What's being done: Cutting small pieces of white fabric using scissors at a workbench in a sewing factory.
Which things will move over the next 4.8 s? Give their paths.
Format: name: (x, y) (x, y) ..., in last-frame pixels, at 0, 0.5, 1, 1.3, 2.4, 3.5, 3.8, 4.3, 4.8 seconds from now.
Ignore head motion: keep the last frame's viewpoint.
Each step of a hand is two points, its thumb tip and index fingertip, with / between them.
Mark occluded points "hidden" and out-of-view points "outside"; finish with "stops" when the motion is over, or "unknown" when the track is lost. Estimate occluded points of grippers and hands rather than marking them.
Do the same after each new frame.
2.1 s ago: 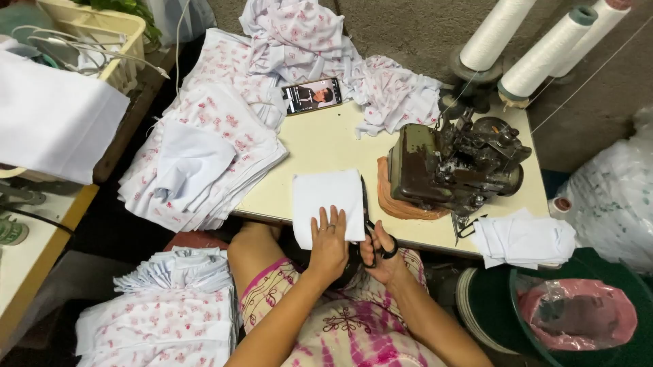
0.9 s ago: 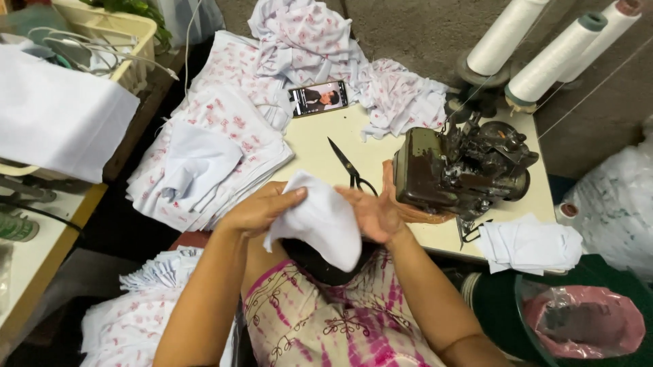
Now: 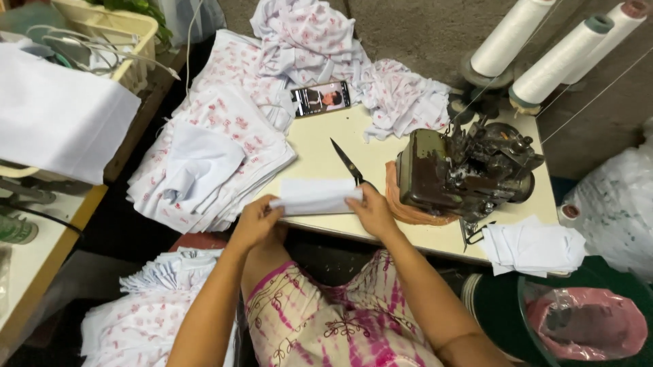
black tailor scissors: (353, 170) (353, 170) (353, 170) (353, 170) (372, 188) (405, 245) (407, 247) (399, 246) (312, 304)
white fabric piece: (317, 197) (319, 199) (320, 198) (327, 199) (313, 206) (311, 156) (306, 156) (304, 160) (235, 205)
left hand: (283, 210)/(285, 204) (288, 190)/(284, 197) (288, 187)/(283, 186) (334, 209)/(332, 188) (312, 206)/(308, 184) (310, 170)/(289, 123) (303, 164)/(282, 124) (301, 172)/(278, 128) (253, 229)/(200, 175)
right hand: (349, 200)/(353, 194) (345, 190)/(356, 186) (348, 188)/(357, 181) (346, 188)/(357, 178) (359, 222)/(372, 215) (421, 264)/(382, 280) (424, 265)/(388, 285) (421, 254)/(383, 276) (376, 252)/(342, 285)

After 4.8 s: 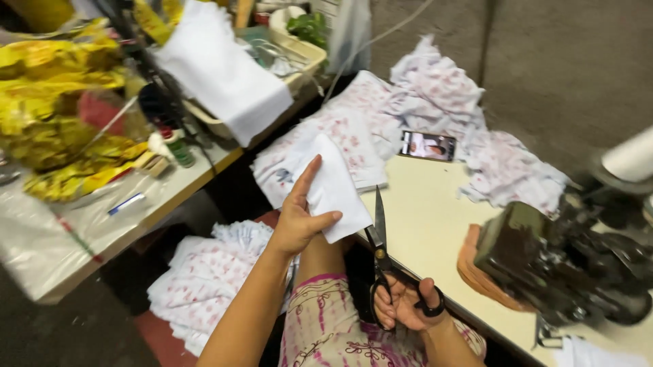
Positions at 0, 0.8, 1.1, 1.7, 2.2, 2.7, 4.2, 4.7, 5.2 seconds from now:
black tailor scissors: (381, 255) (398, 276) (425, 271) (444, 293) (480, 301) (490, 323) (440, 220) (440, 213) (440, 213)
white fabric piece: (333, 191) (386, 195) (434, 200) (471, 216) (481, 225) (499, 233) (438, 223) (486, 275) outside
left hand: (338, 213)/(319, 160) (367, 219)/(346, 153) (399, 225)/(381, 156) (422, 247)/(410, 174) (428, 213)/(428, 195) (454, 223)/(459, 194) (400, 241)/(418, 224) (466, 278)/(462, 227) outside/(600, 357)
right hand: (431, 282)/(387, 300) (447, 323)/(391, 311) (447, 320)/(429, 316) (460, 322)/(437, 326) (505, 323)/(432, 309) (486, 337)/(449, 321) (432, 244)/(442, 247) (454, 296)/(448, 271) outside

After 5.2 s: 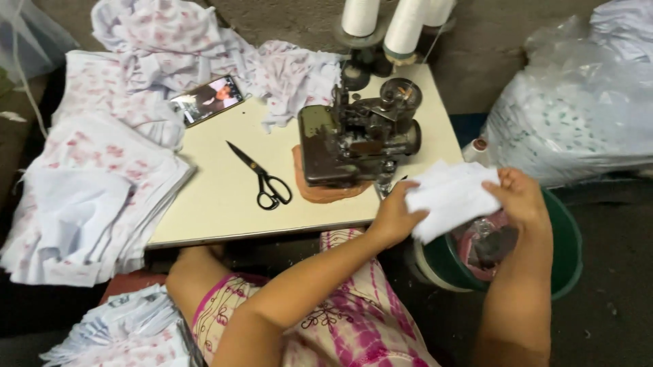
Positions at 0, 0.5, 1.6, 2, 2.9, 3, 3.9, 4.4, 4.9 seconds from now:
white fabric piece: (77, 207) (77, 207) (71, 198) (138, 204) (217, 211) (220, 212) (204, 193) (215, 201) (225, 196)
left hand: (426, 212)/(417, 186) (419, 198)/(405, 177) (99, 207)/(89, 198) (99, 203)/(110, 189) (200, 220)/(194, 211) (184, 217)/(189, 210) (187, 240)/(186, 232) (200, 211)/(191, 216) (194, 212)/(188, 216)
right hand: (483, 184)/(493, 183) (480, 166)/(492, 154) (252, 193)/(253, 176) (203, 213)/(192, 175) (226, 177)/(224, 183) (223, 180)/(221, 186) (259, 198)/(250, 193) (242, 238)/(243, 208) (240, 230)/(248, 209)

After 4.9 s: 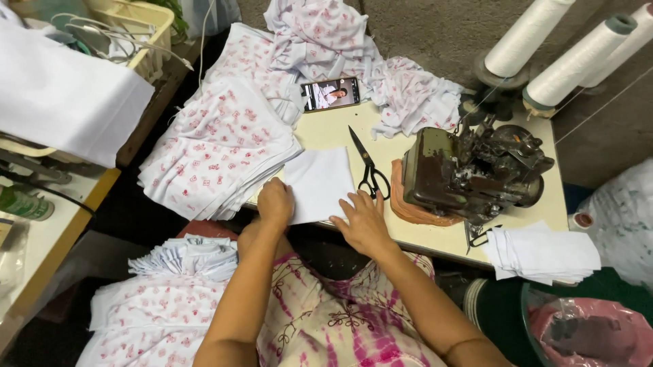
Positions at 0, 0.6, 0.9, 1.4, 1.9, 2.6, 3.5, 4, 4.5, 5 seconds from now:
black tailor scissors: (367, 162) (395, 204) (409, 274) (394, 301) (375, 308) (362, 259) (370, 245) stops
white fabric piece: (319, 183) (321, 185) (322, 184) (324, 185) (322, 183) (323, 189) (324, 190) (326, 199) (328, 199) (329, 205)
left hand: (287, 188)/(281, 189) (351, 224)/(352, 206) (350, 217)/(347, 215) (350, 208)/(348, 210) (346, 201)/(344, 205) (353, 211)/(352, 213) (332, 232)/(346, 198) (341, 236)/(349, 211) (337, 231)/(346, 200) (337, 244)/(348, 210)
right hand: (331, 218)/(340, 202) (372, 229)/(385, 216) (385, 277)/(383, 284) (395, 279)/(371, 300) (393, 272)/(358, 296) (391, 238)/(354, 259) (379, 254)/(369, 272) (393, 246)/(361, 268) (400, 250)/(364, 270) (380, 251)/(371, 269)

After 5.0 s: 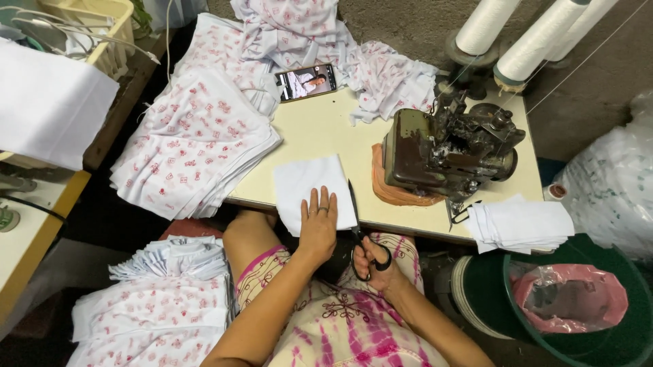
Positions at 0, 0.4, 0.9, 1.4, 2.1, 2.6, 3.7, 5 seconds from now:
black tailor scissors: (357, 230) (358, 225) (360, 214) (352, 201) (339, 187) (339, 145) (349, 131) (349, 131)
white fabric piece: (313, 193) (316, 198) (320, 205) (317, 215) (301, 237) (300, 224) (309, 181) (291, 166)
left hand: (324, 232)/(333, 196) (330, 236)/(335, 205) (333, 245)/(340, 214) (306, 238)/(317, 224) (291, 246)/(301, 245) (295, 219)/(291, 222) (296, 175)/(307, 163) (308, 164)/(309, 139)
right hand: (367, 235)/(360, 254) (373, 223)/(350, 245) (377, 211)/(344, 232) (348, 227)/(363, 229) (332, 198)/(349, 200) (328, 180)/(335, 164) (300, 206)/(316, 163) (338, 184)/(340, 169)

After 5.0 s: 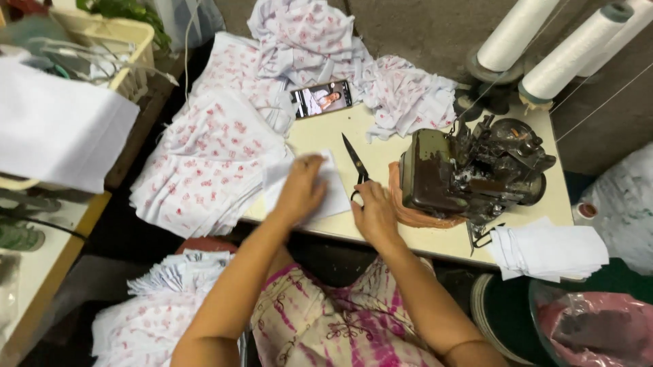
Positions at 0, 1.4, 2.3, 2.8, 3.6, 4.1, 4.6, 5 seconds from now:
white fabric piece: (306, 187) (299, 172) (295, 187) (294, 210) (327, 230) (329, 220) (326, 207) (324, 208)
left hand: (323, 184)/(324, 160) (296, 199)/(300, 185) (294, 152)/(294, 154) (312, 181)/(317, 173) (290, 220)/(291, 217) (294, 241)/(301, 232) (293, 201)/(289, 211) (287, 207)/(285, 212)
right hand: (354, 204)/(355, 189) (330, 163)/(327, 164) (337, 188)/(341, 168) (318, 206)/(308, 181) (381, 205)/(367, 197) (367, 228)/(365, 223) (355, 189)/(362, 189) (352, 189)/(360, 190)

